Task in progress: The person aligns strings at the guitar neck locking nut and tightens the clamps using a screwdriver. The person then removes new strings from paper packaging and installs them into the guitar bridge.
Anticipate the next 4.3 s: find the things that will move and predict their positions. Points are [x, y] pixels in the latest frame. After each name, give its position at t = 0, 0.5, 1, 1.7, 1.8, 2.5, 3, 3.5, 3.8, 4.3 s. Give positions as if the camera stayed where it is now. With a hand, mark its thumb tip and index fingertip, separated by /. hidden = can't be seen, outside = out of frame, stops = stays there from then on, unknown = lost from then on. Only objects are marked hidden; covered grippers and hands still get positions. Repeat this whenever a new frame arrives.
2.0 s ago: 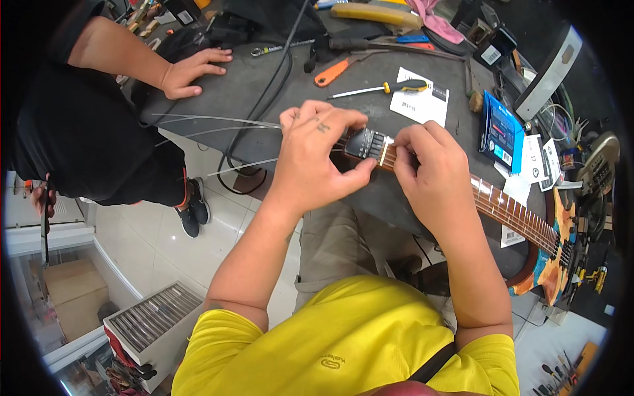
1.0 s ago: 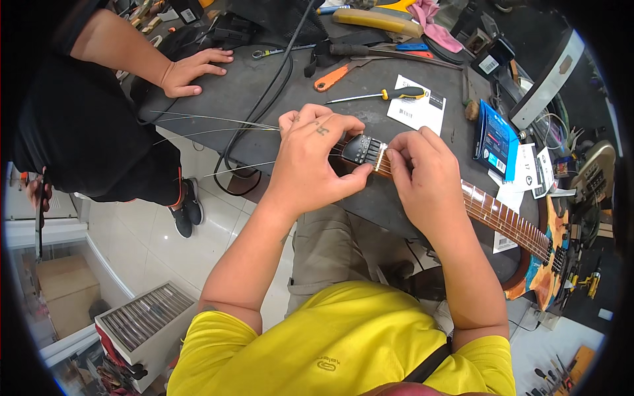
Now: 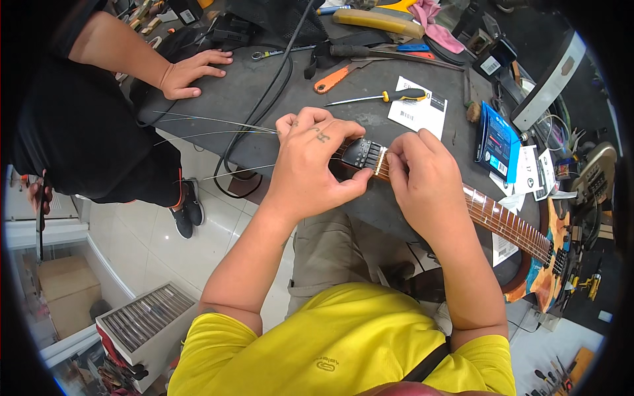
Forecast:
long thin guitar string: [269, 130] [269, 129] [271, 129] [273, 124] [277, 122] [287, 116] [254, 117] [243, 125] [232, 125] [288, 124]
left hand: [356, 169]/[359, 133] [356, 171]/[358, 135] [356, 172]/[358, 134] [346, 177]/[350, 135] [344, 178]/[349, 134] [347, 181]/[351, 137] [329, 139]/[336, 127] [337, 135]/[336, 130] [332, 122]/[325, 121] [265, 103]/[267, 98]
right hand: [394, 154]/[399, 152] [392, 155]/[398, 153] [398, 157]/[403, 151] [387, 164]/[398, 162] [388, 166]/[399, 164] [389, 169]/[391, 154] [394, 160]/[393, 135] [387, 151]/[392, 126] [389, 145]/[394, 122] [408, 150]/[407, 138]

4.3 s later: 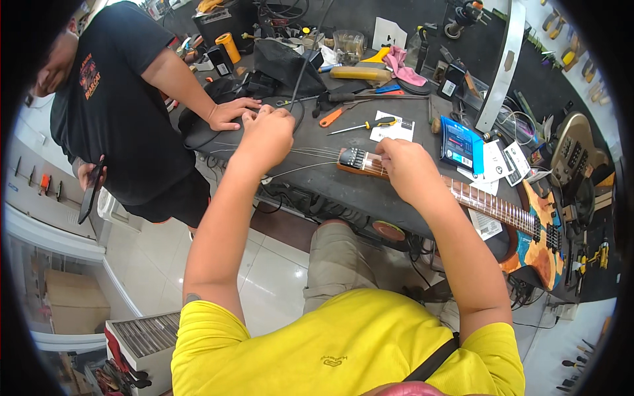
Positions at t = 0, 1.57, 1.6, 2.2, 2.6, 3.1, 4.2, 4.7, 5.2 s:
long thin guitar string: [302, 148] [271, 146] [271, 144] [266, 148] [333, 151] [323, 152] [316, 148] stops
left hand: [286, 135]/[287, 132] [329, 146]/[334, 141] [331, 147]/[335, 142] [341, 143]/[334, 140] [338, 139]/[326, 137] [317, 136]/[302, 139] [302, 138]/[291, 146] stops
right hand: [386, 158]/[384, 150] [380, 155]/[377, 152] [379, 155]/[377, 152] [376, 153]/[373, 151] [391, 156]/[387, 153] [381, 167]/[386, 161] [416, 137]/[416, 122] [418, 112]/[416, 102] [481, 138]/[481, 130]

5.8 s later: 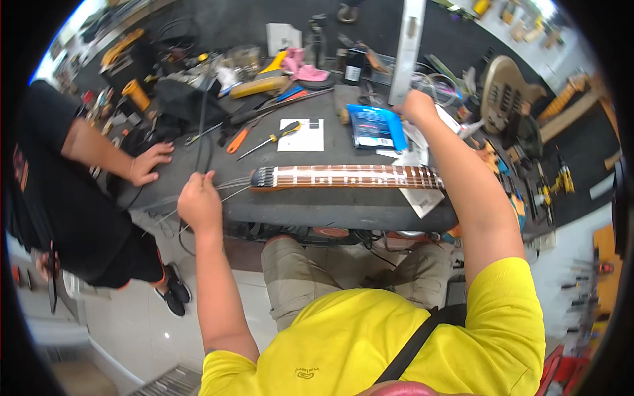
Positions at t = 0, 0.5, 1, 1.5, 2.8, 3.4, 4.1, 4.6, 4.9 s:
black and silver screwdriver with yellow collar: hidden [367, 73] [273, 113] [271, 119] [265, 134] [267, 135] [263, 129] [257, 138] [259, 133]
long thin guitar string: [230, 180] [239, 169] [241, 169] [242, 170] [234, 167] [231, 168] stops
left hand: [216, 163]/[211, 175] [219, 162]/[213, 176] [222, 162]/[215, 175] [221, 162]/[216, 174] [209, 162]/[202, 176] [204, 162]/[197, 178] [200, 162]/[193, 177] stops
right hand: [408, 109]/[416, 108] [357, 86]/[358, 78] [272, 134]/[270, 117] [270, 140]/[270, 115] [251, 124]/[274, 104] [244, 123]/[261, 101] [267, 110]/[266, 101] [251, 123]/[260, 109] [256, 120]/[261, 108]

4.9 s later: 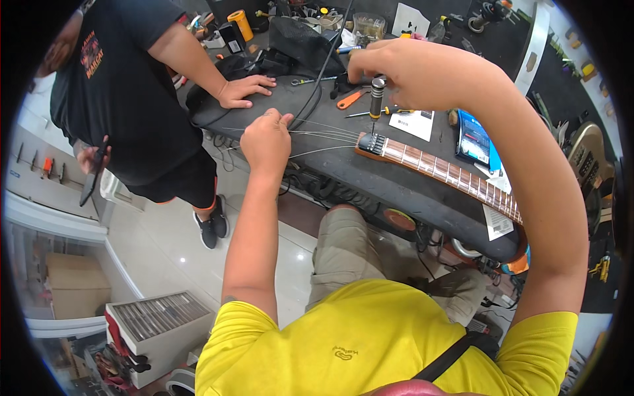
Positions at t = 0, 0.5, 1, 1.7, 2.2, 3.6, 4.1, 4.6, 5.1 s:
black and silver screwdriver with yellow collar: [376, 101] [369, 99] [375, 112] [367, 111] [370, 112] [442, 125] [448, 121] stops
white Elixir 10 paper string envelope: [412, 123] [412, 123] [412, 123] [412, 123] [412, 123] [412, 123] [412, 123] [411, 123] [429, 136]
long thin guitar string: [322, 126] [326, 123] [319, 134] [320, 128] [318, 131] [364, 147] stops
left hand: [289, 112]/[277, 122] [282, 111]/[269, 121] [285, 113]/[272, 122] [272, 113]/[261, 123] [278, 109]/[267, 119] [323, 144]/[335, 123] [394, 125]/[398, 120] [409, 112]/[398, 101] [420, 126]/[399, 109]
right hand: [378, 87]/[384, 79] [368, 92]/[366, 78] [381, 106]/[386, 92] [362, 99]/[380, 87] [380, 97]/[388, 92] [454, 139]/[464, 128] [485, 154]/[487, 150] [515, 215]/[518, 208] [523, 261]/[527, 256]

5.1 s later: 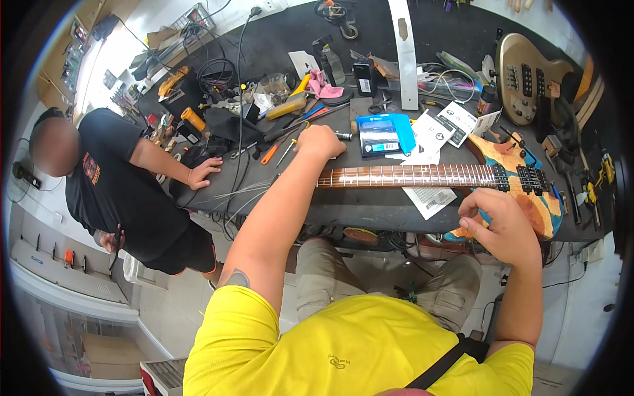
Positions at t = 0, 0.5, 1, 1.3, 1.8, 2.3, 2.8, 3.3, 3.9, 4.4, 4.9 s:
white Elixir 10 paper string envelope: [335, 153] [342, 161] [352, 172] [364, 178] [408, 192] [415, 197] [398, 199] [408, 229] [335, 123] [407, 152] [407, 152]
coiled thin guitar string: hidden hidden hidden hidden hidden hidden hidden hidden [467, 182] [436, 165] [426, 110]
left hand: [342, 147]/[322, 140] [327, 134]/[322, 134] [328, 153]/[327, 166] [350, 176]/[353, 177] [380, 188]/[382, 180] [401, 236]/[408, 154] [393, 241]/[413, 196] [397, 263]/[430, 233] [328, 125]/[334, 114] [418, 161]/[422, 153] [411, 118]/[413, 117]
right hand: [467, 223]/[470, 215] [452, 231]/[454, 219] [372, 177]/[377, 155] [382, 174]/[386, 158] [422, 191]/[428, 163] [421, 188]/[414, 178] [418, 219]/[411, 204] [425, 252]/[418, 238] [473, 171]/[470, 171] [458, 146]/[456, 146] [439, 105]/[444, 97]

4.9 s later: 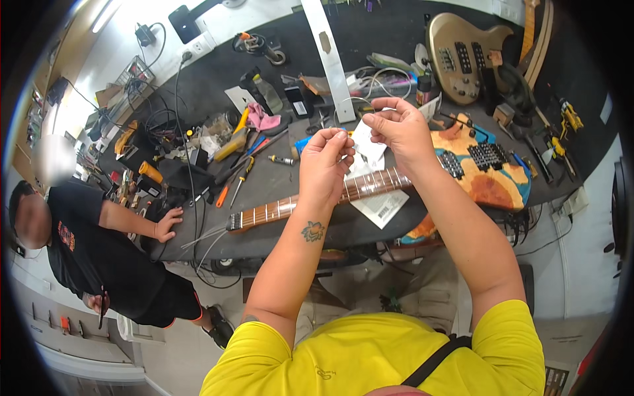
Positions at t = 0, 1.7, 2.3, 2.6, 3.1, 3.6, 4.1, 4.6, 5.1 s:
coiled thin guitar string: [356, 119] [340, 119] [351, 115] [347, 122] [349, 123] [355, 125] [353, 118] [335, 108] [353, 123]
left hand: [342, 131]/[344, 130] [327, 112]/[333, 116] [335, 114]/[338, 116] [333, 115]/[335, 117] [334, 117]/[336, 119] [342, 121]/[344, 121] [337, 119]/[334, 112] [320, 113]/[316, 112] [355, 129]/[346, 123]
right hand: [367, 111]/[372, 101] [363, 119]/[358, 111] [366, 111]/[361, 105] [362, 125]/[359, 123] [364, 114]/[362, 109] [367, 119]/[362, 120] [367, 103]/[364, 90] [360, 124]/[355, 112] [360, 113]/[359, 106]

